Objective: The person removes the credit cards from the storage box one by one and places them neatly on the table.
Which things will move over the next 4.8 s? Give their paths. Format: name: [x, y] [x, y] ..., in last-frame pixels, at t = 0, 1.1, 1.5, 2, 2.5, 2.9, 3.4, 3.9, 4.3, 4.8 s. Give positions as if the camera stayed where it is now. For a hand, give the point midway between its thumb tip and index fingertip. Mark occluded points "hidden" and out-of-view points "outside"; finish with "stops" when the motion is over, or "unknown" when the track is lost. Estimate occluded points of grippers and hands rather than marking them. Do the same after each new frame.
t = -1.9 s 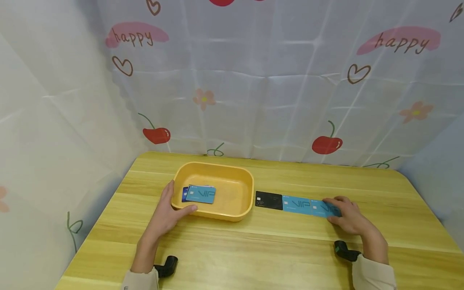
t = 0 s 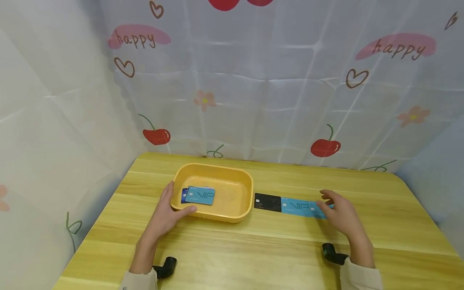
right hand: [320, 197] [271, 182] [245, 183] [216, 187] [201, 186] [196, 190] [200, 195] [203, 195] [203, 197] [201, 194]

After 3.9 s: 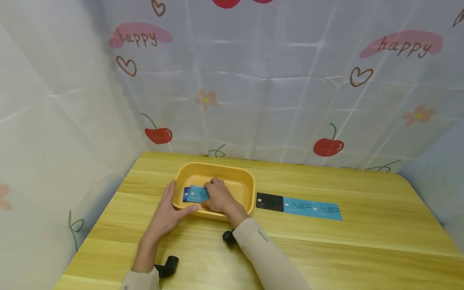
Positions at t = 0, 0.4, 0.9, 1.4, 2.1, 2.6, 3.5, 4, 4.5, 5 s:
light blue VIP card: [202, 194] [201, 195] [199, 192] [198, 190] [207, 192] [211, 199] [227, 202] [256, 207] [269, 209] [268, 219]
right hand: [205, 195] [205, 196] [203, 193] [201, 191] [210, 192] [214, 199] [230, 204] [258, 208] [269, 211] [270, 220]

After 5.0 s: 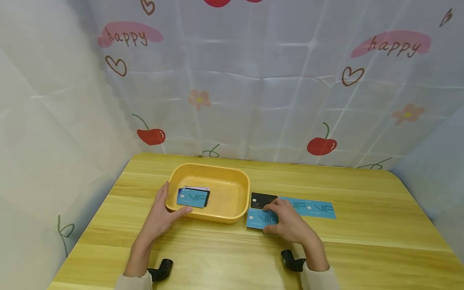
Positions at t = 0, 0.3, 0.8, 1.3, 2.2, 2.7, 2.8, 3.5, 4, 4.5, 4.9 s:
right hand: [264, 220] [265, 221] [265, 219] [265, 220] [265, 218] [263, 210] [262, 208] [250, 201] [240, 198] [224, 196] [211, 193]

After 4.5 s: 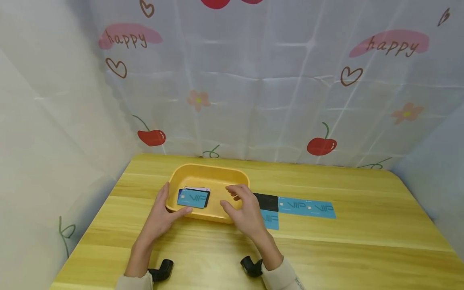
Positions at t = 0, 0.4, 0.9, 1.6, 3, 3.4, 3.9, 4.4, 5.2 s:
right hand: [224, 196] [211, 193] [202, 190] [190, 192] [198, 197] [196, 198] [198, 196] [197, 194] [194, 191]

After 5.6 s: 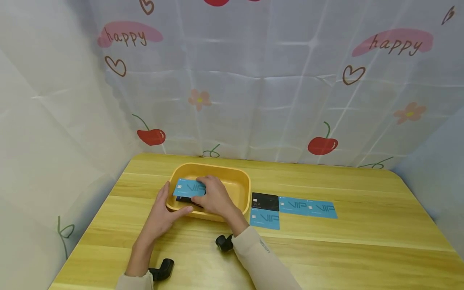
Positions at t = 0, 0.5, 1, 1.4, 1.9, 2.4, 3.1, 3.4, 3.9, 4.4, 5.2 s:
light blue VIP card: [190, 188] [201, 194] [206, 197] [209, 198] [224, 203] [234, 205] [260, 208] [270, 210] [278, 213] [285, 217] [294, 222]
right hand: [196, 189] [206, 194] [212, 197] [215, 198] [230, 203] [240, 205] [264, 209] [274, 209] [282, 213] [289, 217] [297, 224]

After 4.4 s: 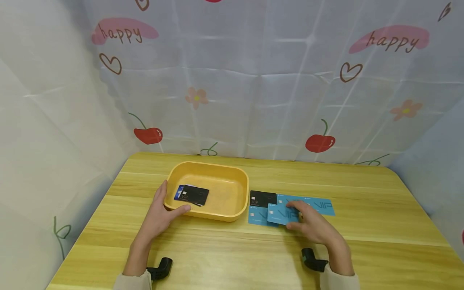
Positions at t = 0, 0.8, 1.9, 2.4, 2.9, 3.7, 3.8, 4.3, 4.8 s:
light blue VIP card: [283, 215] [292, 220] stops
right hand: [287, 215] [295, 222] [297, 221] [298, 221] [297, 215] [276, 203] [272, 203] [251, 204] [230, 201]

